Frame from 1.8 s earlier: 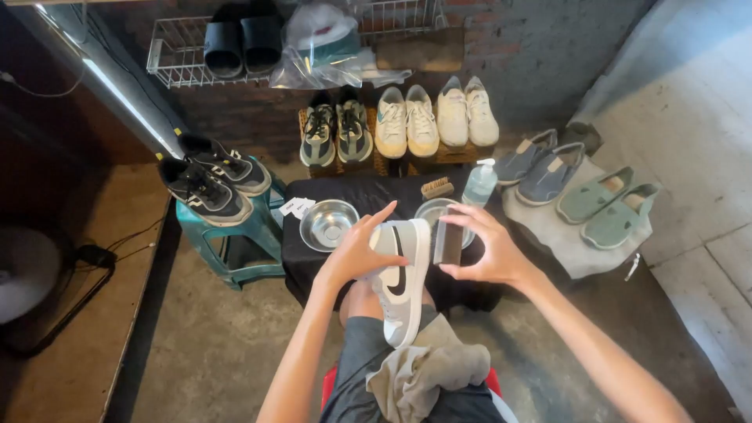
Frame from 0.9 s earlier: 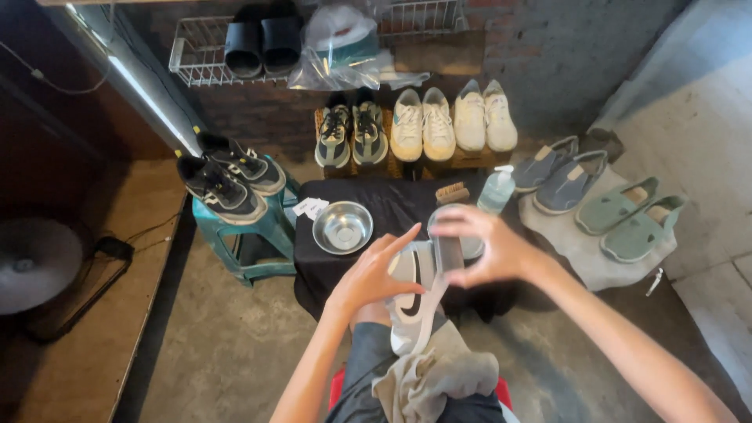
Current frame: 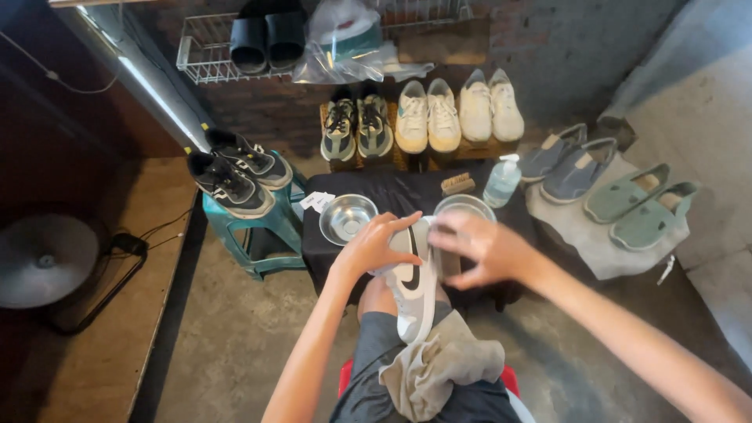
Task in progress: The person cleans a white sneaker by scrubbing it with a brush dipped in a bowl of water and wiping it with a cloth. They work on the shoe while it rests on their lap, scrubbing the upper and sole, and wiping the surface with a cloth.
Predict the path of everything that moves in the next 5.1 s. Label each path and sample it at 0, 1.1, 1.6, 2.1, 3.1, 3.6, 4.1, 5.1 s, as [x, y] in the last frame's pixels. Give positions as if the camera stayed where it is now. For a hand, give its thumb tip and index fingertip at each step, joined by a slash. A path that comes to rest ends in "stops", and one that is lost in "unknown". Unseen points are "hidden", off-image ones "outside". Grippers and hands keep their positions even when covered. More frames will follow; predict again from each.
white and grey sneaker with black swoosh: [414, 280] [416, 275] [413, 270] [406, 267] [406, 262] [409, 262] [406, 261] [416, 269]
dark rectangular scrub brush: [448, 255] [447, 246] [442, 257] [437, 289] [438, 353] [431, 333] [435, 321] [444, 289]
left hand: [420, 267]/[418, 212] [418, 274]/[423, 213] [414, 265]/[419, 201] [409, 250]/[412, 196] [405, 248]/[403, 198] [413, 248]/[411, 196] [408, 244]/[404, 196] [418, 261]/[426, 198]
right hand: [445, 280]/[428, 238] [435, 274]/[436, 222] [440, 277]/[421, 237] [433, 315]/[416, 268] [444, 385]/[416, 339] [419, 362]/[413, 306] [431, 353]/[429, 301] [434, 317]/[433, 263]

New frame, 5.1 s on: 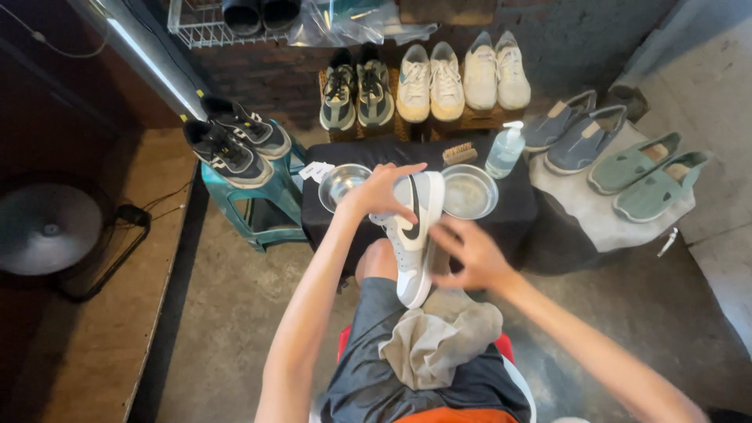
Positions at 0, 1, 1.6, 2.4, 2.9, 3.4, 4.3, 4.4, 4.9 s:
white and grey sneaker with black swoosh: [412, 235] [410, 238] [412, 239] [412, 241] [414, 242] [417, 245] [421, 249] [427, 252] [428, 255]
dark rectangular scrub brush: [439, 255] [438, 256] [436, 256] [445, 219] [443, 257] [453, 199] [466, 222] [469, 198] [472, 213]
left hand: [415, 227]/[424, 164] [415, 232]/[420, 161] [416, 232]/[422, 163] [416, 233]/[422, 166] [418, 235]/[426, 167] [421, 244]/[427, 163] [417, 267]/[432, 187] [416, 275]/[435, 200] [415, 283]/[431, 205]
right hand: [430, 283]/[429, 229] [441, 285]/[419, 241] [437, 283]/[418, 242] [439, 247]/[431, 201] [450, 288]/[422, 248] [438, 230]/[438, 171] [453, 263]/[443, 192] [455, 234]/[450, 168] [457, 239]/[465, 181]

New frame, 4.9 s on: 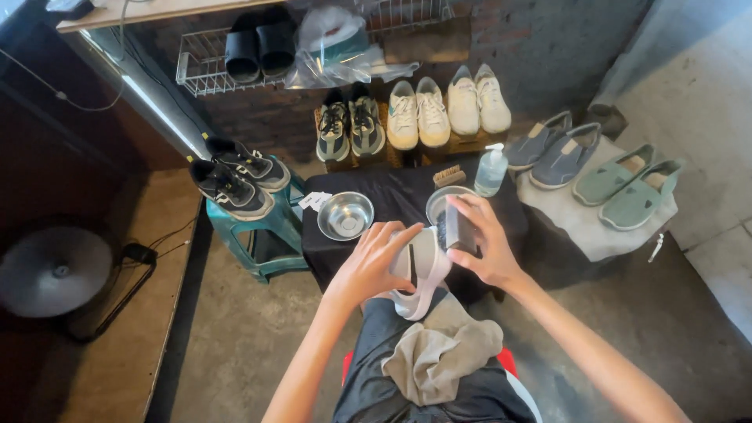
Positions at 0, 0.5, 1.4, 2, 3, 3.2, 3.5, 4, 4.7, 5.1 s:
white and grey sneaker with black swoosh: [421, 271] [419, 278] [413, 285] [409, 278] [414, 278] [422, 277] [424, 279] [417, 276] [408, 267] [408, 258]
dark rectangular scrub brush: [458, 229] [461, 256] [446, 263] [440, 263] [442, 246] [452, 216] [447, 221] [453, 224] [451, 213] [445, 230]
left hand: [411, 299]/[419, 224] [429, 291]/[430, 233] [424, 305]/[422, 243] [417, 293]/[415, 232] [422, 297]/[417, 236] [423, 302]/[420, 236] [425, 304]/[421, 238] [420, 297]/[414, 228] [410, 279]/[412, 216] [421, 252]/[419, 195]
right hand: [446, 254]/[449, 200] [444, 290]/[440, 221] [440, 289]/[421, 234] [439, 309]/[416, 245] [430, 279]/[419, 222] [437, 238]/[435, 197] [435, 238]/[435, 208] [434, 241]/[422, 210] [436, 236]/[436, 192] [435, 256]/[430, 206]

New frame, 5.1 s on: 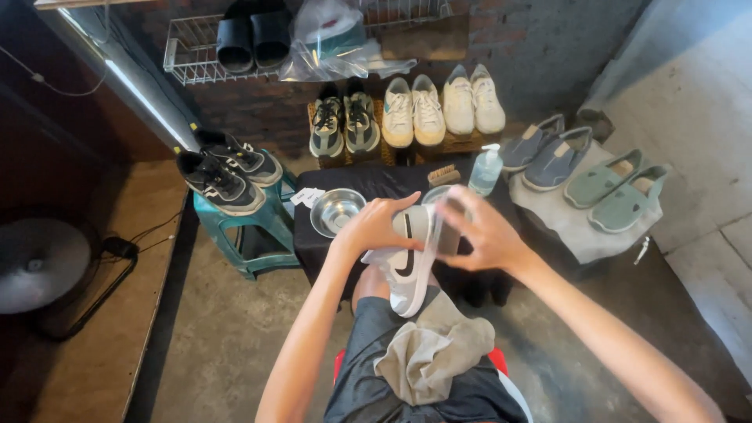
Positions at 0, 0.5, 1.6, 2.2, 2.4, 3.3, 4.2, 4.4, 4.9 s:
white and grey sneaker with black swoosh: [407, 258] [406, 262] [406, 251] [406, 246] [407, 246] [410, 250] [402, 243] [401, 244] [404, 250]
dark rectangular scrub brush: [445, 231] [444, 234] [438, 257] [436, 244] [437, 248] [437, 279] [421, 323] [429, 292] [427, 267]
left hand: [421, 253]/[420, 194] [422, 258]/[420, 197] [419, 244]/[416, 189] [425, 231]/[419, 183] [423, 226]/[420, 183] [422, 230]/[424, 195] [406, 223]/[406, 190] [404, 222]/[403, 191] [410, 232]/[413, 198]
right hand: [434, 257]/[432, 206] [428, 268]/[426, 208] [436, 277]/[420, 245] [431, 264]/[425, 227] [430, 280]/[419, 241] [437, 305]/[416, 263] [418, 345]/[406, 308] [422, 318]/[420, 275] [424, 292]/[410, 251]

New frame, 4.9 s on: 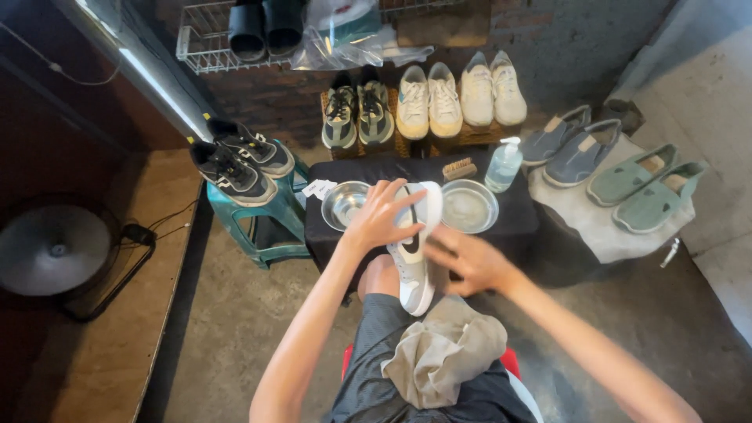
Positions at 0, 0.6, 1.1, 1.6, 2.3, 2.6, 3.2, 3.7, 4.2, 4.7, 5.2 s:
dark rectangular scrub brush: [438, 266] [445, 256] [445, 253] [456, 218] [450, 250] [452, 240] [459, 216] [441, 263] [450, 225] [449, 254] [449, 233]
right hand: [435, 290]/[421, 249] [450, 277]/[427, 250] [449, 267]/[430, 244] [448, 242]/[445, 201] [447, 269]/[432, 238] [448, 256]/[437, 220] [450, 240]/[451, 194] [441, 288]/[423, 251] [439, 249]/[438, 197] [460, 273]/[431, 242] [449, 254]/[434, 210]

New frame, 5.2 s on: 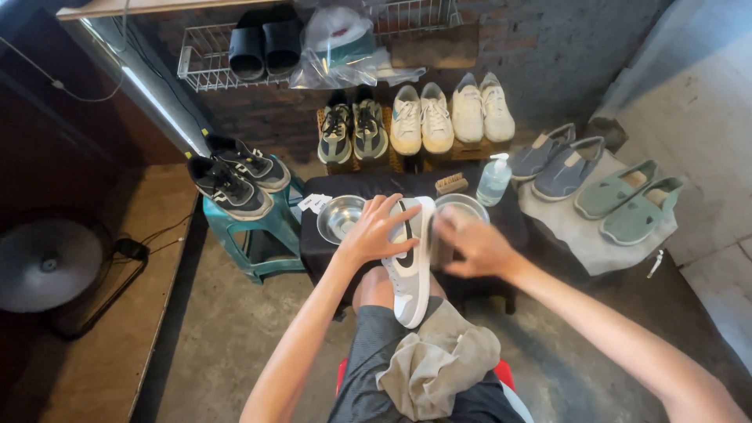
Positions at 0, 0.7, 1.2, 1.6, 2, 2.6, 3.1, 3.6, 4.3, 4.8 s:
dark rectangular scrub brush: [442, 244] [440, 251] [437, 287] [438, 250] [443, 205] [441, 192] [442, 251] [443, 257] [434, 262] [434, 261]
left hand: [416, 243]/[420, 208] [412, 241]/[415, 208] [412, 243]/[417, 210] [414, 247]/[420, 214] [420, 254]/[426, 217] [427, 258]/[429, 209] [416, 249]/[414, 199] [416, 250]/[415, 201] [419, 247]/[419, 196] [413, 245]/[414, 195]
right hand: [442, 265]/[427, 222] [442, 270]/[429, 230] [444, 306]/[416, 278] [444, 271]/[421, 231] [433, 231]/[426, 177] [428, 210]/[427, 170] [436, 274]/[422, 234] [443, 285]/[424, 242] [424, 286]/[416, 243] [430, 287]/[420, 243]

